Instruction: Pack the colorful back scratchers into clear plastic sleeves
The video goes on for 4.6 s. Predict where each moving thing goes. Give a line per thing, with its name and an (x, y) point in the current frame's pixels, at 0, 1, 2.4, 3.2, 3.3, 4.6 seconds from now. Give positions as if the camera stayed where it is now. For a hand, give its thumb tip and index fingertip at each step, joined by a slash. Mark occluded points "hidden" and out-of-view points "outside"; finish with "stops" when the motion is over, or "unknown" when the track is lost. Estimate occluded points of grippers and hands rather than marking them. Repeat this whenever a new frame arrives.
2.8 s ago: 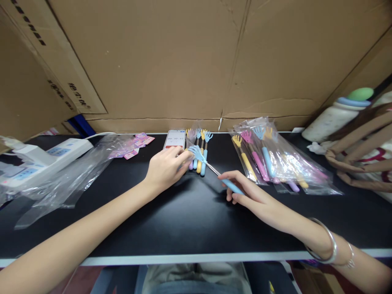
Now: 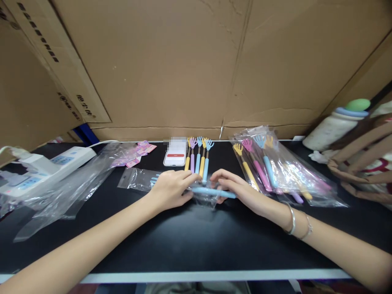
blue back scratcher: (191, 189) (178, 182) (174, 190) (174, 190) (174, 190) (169, 187)
left hand: (187, 187)/(197, 180) (181, 181)/(192, 171) (190, 191)/(202, 184) (206, 201)/(209, 184) (205, 199)/(208, 184) (197, 185)/(198, 175)
right hand: (217, 180)/(213, 183) (218, 183)/(210, 183) (212, 198)/(211, 184) (213, 190)/(210, 182) (213, 189)/(209, 182) (218, 178)/(218, 186)

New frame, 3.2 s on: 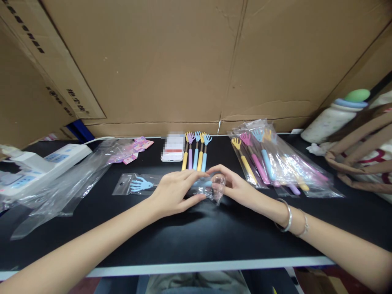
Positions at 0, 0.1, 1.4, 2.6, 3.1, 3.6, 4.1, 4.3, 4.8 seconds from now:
blue back scratcher: (172, 185) (172, 185) (167, 182) (165, 197) (167, 190) stops
clear plastic sleeve: (168, 185) (168, 186) (163, 183) (158, 193) (161, 191) (162, 192) stops
left hand: (205, 194)/(207, 178) (204, 193)/(206, 178) (196, 179)/(196, 169) (195, 204)/(204, 182) (192, 190)/(200, 172) (200, 195)/(201, 169) (197, 190)/(201, 174) (196, 190)/(200, 173) (198, 183)/(199, 170)
right hand: (211, 184)/(208, 176) (211, 183)/(207, 176) (216, 172)/(216, 179) (214, 174)/(219, 177) (216, 171)/(222, 174) (216, 169)/(222, 172) (217, 170)/(223, 172) (216, 170)/(222, 172) (217, 170)/(221, 168)

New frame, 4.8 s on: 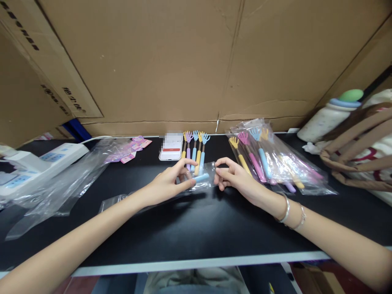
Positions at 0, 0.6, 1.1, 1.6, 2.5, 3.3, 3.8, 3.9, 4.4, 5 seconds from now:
left hand: (196, 181)/(197, 168) (198, 179)/(198, 166) (197, 180)/(198, 164) (198, 184)/(199, 167) (200, 187)/(202, 177) (198, 187)/(202, 178) (199, 188)/(205, 183) (199, 188)/(205, 184) (198, 187)/(205, 182) (197, 188)/(204, 176)
right hand: (214, 168)/(218, 167) (210, 176)/(206, 176) (209, 179)/(202, 174) (209, 183)/(201, 175) (208, 183)/(205, 183) (209, 178)/(207, 176) (209, 181)/(208, 179) stops

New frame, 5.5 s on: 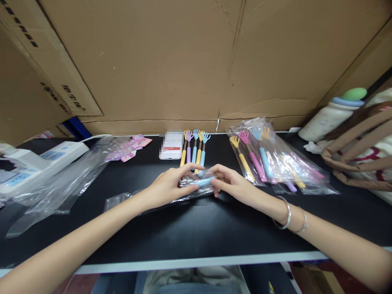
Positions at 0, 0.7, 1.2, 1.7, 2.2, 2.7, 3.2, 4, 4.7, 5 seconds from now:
left hand: (198, 187)/(203, 171) (198, 187)/(206, 174) (197, 188)/(206, 176) (195, 188)/(205, 177) (194, 188)/(204, 176) (198, 190)/(205, 178) (196, 191)/(205, 177) (198, 192)/(202, 181) (199, 192)/(205, 185) (200, 190)/(202, 184)

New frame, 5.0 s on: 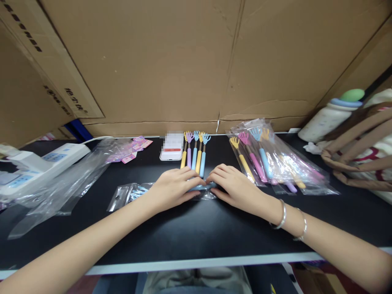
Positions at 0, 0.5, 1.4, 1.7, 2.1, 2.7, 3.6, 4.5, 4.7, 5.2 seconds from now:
blue back scratcher: (173, 190) (190, 187) (192, 188) (192, 187) (193, 187) (192, 184) (187, 192) (186, 192) (186, 192) (186, 185)
clear plastic sleeve: (167, 193) (186, 189) (188, 189) (188, 189) (190, 189) (188, 182) (182, 190) (181, 192) (181, 192) (182, 185)
left hand: (200, 191)/(202, 185) (199, 189)/(197, 187) (199, 191)/(201, 189) (199, 191)/(199, 190) (197, 187)/(197, 188) (199, 191)/(204, 177) (200, 198)/(200, 180) (198, 197)/(199, 185) (195, 195)/(199, 184) (197, 189)/(197, 179)
right hand: (212, 187)/(208, 185) (225, 185)/(228, 184) (220, 190)/(226, 183) (221, 191)/(227, 183) (220, 189)/(227, 184) (218, 186)/(221, 181) (216, 185)/(214, 178) (217, 182)/(218, 173) (218, 177)/(220, 170) (224, 163)/(224, 166)

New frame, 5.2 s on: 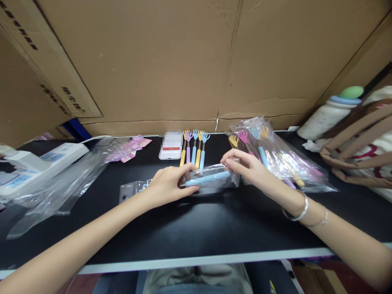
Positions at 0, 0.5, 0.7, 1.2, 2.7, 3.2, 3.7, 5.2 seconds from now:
right hand: (223, 161)/(223, 164) (224, 161)/(224, 162) (226, 156)/(224, 160) (222, 160)/(218, 170) (215, 174)/(208, 170) (214, 175)/(215, 171) (215, 179)/(214, 176) (216, 179)/(215, 169)

